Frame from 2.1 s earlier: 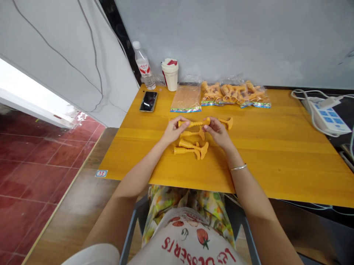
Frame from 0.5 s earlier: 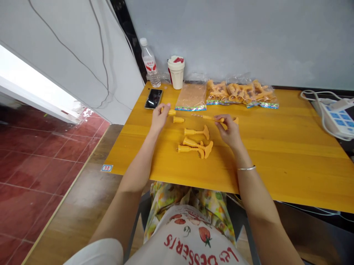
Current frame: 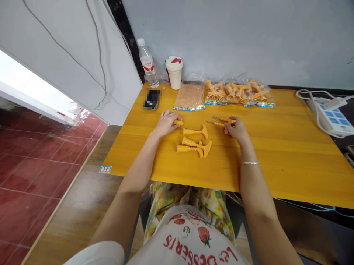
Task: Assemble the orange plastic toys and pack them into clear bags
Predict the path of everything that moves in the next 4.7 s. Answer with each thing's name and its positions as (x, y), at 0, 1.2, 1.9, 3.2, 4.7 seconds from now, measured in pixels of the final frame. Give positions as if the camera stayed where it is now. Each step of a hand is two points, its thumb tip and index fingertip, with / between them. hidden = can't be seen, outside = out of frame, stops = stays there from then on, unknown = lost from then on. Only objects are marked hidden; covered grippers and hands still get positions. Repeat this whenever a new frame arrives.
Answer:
orange T-handle corkscrew: (201, 132) (201, 131) (196, 110) (201, 123) (221, 133)
orange plastic sleeve: (189, 132) (188, 131) (181, 113) (185, 123) (178, 125)
left hand: (179, 126)/(181, 122) (191, 136)/(193, 130) (183, 116)/(183, 111) (191, 123)/(190, 125) (183, 128)/(183, 124)
right hand: (224, 123)/(228, 119) (212, 127)/(210, 125) (200, 135)/(199, 138) (205, 123)/(203, 121) (229, 134)/(221, 127)

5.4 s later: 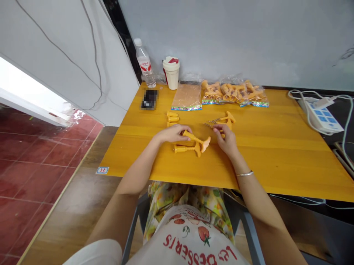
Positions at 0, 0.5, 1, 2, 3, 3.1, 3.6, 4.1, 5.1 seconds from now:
orange T-handle corkscrew: (202, 143) (205, 138) (206, 135) (212, 135) stops
orange T-handle corkscrew: (195, 149) (195, 149) (195, 149) (195, 149) (202, 161) (201, 173) (207, 171) (215, 159) (209, 144)
orange plastic sleeve: (188, 134) (192, 130) (190, 129) (177, 129) stops
orange plastic sleeve: (180, 149) (180, 149) (180, 149) (180, 149) (185, 163) (185, 172) (189, 170) (170, 151) (178, 136)
left hand: (190, 140)/(190, 136) (195, 125)/(189, 130) (192, 120)/(184, 127) (178, 132)/(177, 129) (191, 164)/(191, 162) (191, 167)/(191, 170) (193, 169)/(195, 169) (175, 147)/(176, 150) (180, 141)/(180, 130)
right hand: (215, 129)/(212, 126) (204, 141)/(201, 144) (208, 137)/(205, 130) (211, 142)/(212, 134) (200, 167)/(196, 165) (204, 180)/(198, 181) (206, 178)/(199, 175) (218, 162)/(209, 163) (223, 140)/(214, 132)

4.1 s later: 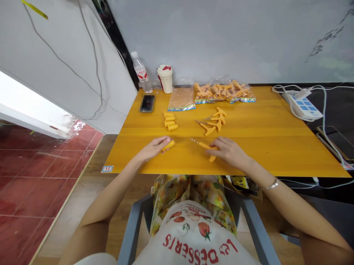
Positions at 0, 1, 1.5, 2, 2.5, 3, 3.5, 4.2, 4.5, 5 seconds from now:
orange T-handle corkscrew: (209, 149) (204, 138) (205, 138) (205, 138) (205, 138) (205, 138) (203, 136) (219, 126) (210, 121) (208, 124)
orange plastic sleeve: (169, 145) (175, 133) (175, 134) (175, 134) (175, 134) (175, 134) (175, 134) (178, 123) (182, 124) (182, 126)
empty clear plastic bag: (182, 98) (182, 98) (181, 97) (185, 96) (159, 144) (151, 142) (135, 144) stops
left hand: (173, 140)/(174, 145) (177, 137)/(176, 127) (199, 114)/(196, 108) (198, 106)/(191, 96) (135, 178)/(141, 173) (156, 154)/(155, 145) (152, 148)/(145, 137) (172, 128)/(178, 120) (184, 124)/(182, 118) (184, 127)/(184, 123)
right hand: (212, 150)/(204, 153) (216, 133)/(207, 126) (226, 129)/(222, 122) (229, 127)/(223, 123) (214, 132)/(208, 131) (179, 154)/(170, 145) (204, 142)/(202, 136) (212, 124)/(216, 124) (210, 113)/(213, 115) (205, 119)/(208, 121)

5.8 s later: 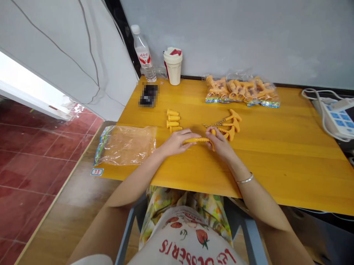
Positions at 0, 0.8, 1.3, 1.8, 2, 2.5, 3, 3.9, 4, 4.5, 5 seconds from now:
orange T-handle corkscrew: (219, 137) (219, 137) (219, 137) (219, 137) (219, 137) (219, 137) (219, 137) (212, 131) (212, 130) (207, 134) (210, 139)
orange T-handle corkscrew: (207, 140) (206, 134) (207, 139) (206, 138) (207, 139) (207, 136) (204, 153) stops
orange plastic sleeve: (175, 129) (175, 129) (175, 129) (175, 129) (175, 129) (175, 129) (175, 129) (187, 130) (187, 131) (190, 135) (189, 137)
orange plastic sleeve: (190, 141) (186, 136) (188, 139) (186, 138) (187, 139) (187, 137) (191, 150) (187, 151) stops
left hand: (198, 143)/(201, 137) (195, 138)/(195, 134) (197, 140)/(198, 136) (196, 140)/(197, 135) (197, 140)/(198, 136) (196, 138)/(196, 133) (196, 155)/(196, 150) (188, 134)/(187, 128) (189, 134)/(188, 129) (195, 138)/(195, 132) (197, 141)/(197, 136)
right hand: (206, 130)/(206, 132) (214, 131)/(206, 127) (207, 135)/(208, 149) (205, 139)/(203, 130) (204, 141)/(204, 135) (220, 130)/(215, 143) (222, 124)/(221, 127) (213, 133)/(210, 131) (213, 132)/(209, 128) (206, 135)/(199, 132) (203, 138)/(204, 130)

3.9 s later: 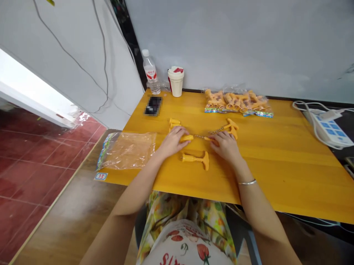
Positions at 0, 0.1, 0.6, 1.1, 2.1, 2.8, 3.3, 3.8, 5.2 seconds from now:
orange T-handle corkscrew: (211, 139) (211, 138) (206, 141) (209, 145) (191, 124) (206, 143) (204, 142) (203, 141) (207, 136)
orange plastic sleeve: (188, 138) (188, 139) (190, 142) (189, 144) (176, 132) (189, 145) (188, 143) (188, 143) (188, 139)
left hand: (189, 141)/(188, 136) (190, 141)/(189, 136) (196, 145)/(195, 140) (198, 148)/(197, 143) (185, 129)/(185, 130) (197, 148)/(196, 144) (196, 144)/(194, 140) (196, 145)/(194, 141) (197, 143)/(196, 135)
right hand: (212, 141)/(210, 139) (212, 140)/(208, 136) (206, 143)/(199, 139) (203, 145)/(204, 137) (210, 139)/(210, 125) (203, 144)/(205, 160) (209, 143)/(205, 130) (211, 137)/(205, 145) (209, 140)/(208, 129)

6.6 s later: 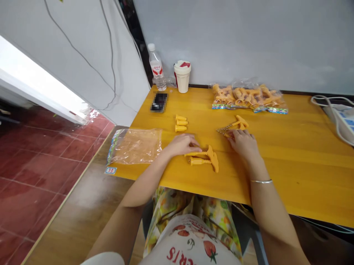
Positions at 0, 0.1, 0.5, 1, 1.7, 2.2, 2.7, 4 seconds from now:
orange T-handle corkscrew: (238, 127) (238, 127) (238, 127) (238, 127) (238, 127) (238, 127) hidden (221, 129)
orange T-handle corkscrew: (230, 134) (230, 134) (223, 135) (222, 135) (220, 143) (213, 138) (205, 128) (205, 143)
orange plastic sleeve: (182, 123) (182, 123) (182, 123) (182, 123) (182, 123) (182, 123) (182, 123) (194, 128)
orange plastic sleeve: (180, 129) (182, 129) (191, 131) (196, 134) (202, 140) (196, 138) (191, 133) (191, 145)
left hand: (200, 149)/(198, 146) (190, 135)/(190, 130) (190, 134)/(191, 129) (196, 137)/(197, 133) (206, 144)/(207, 140) (201, 141)/(203, 137) (197, 135)/(196, 130) (195, 130)/(196, 125)
right hand: (230, 137)/(229, 134) (229, 136)/(228, 134) (221, 135)/(218, 132) (218, 136)/(214, 134) (214, 137)/(215, 137) (214, 139)/(213, 137) (237, 123)/(228, 135) (224, 132)/(219, 127)

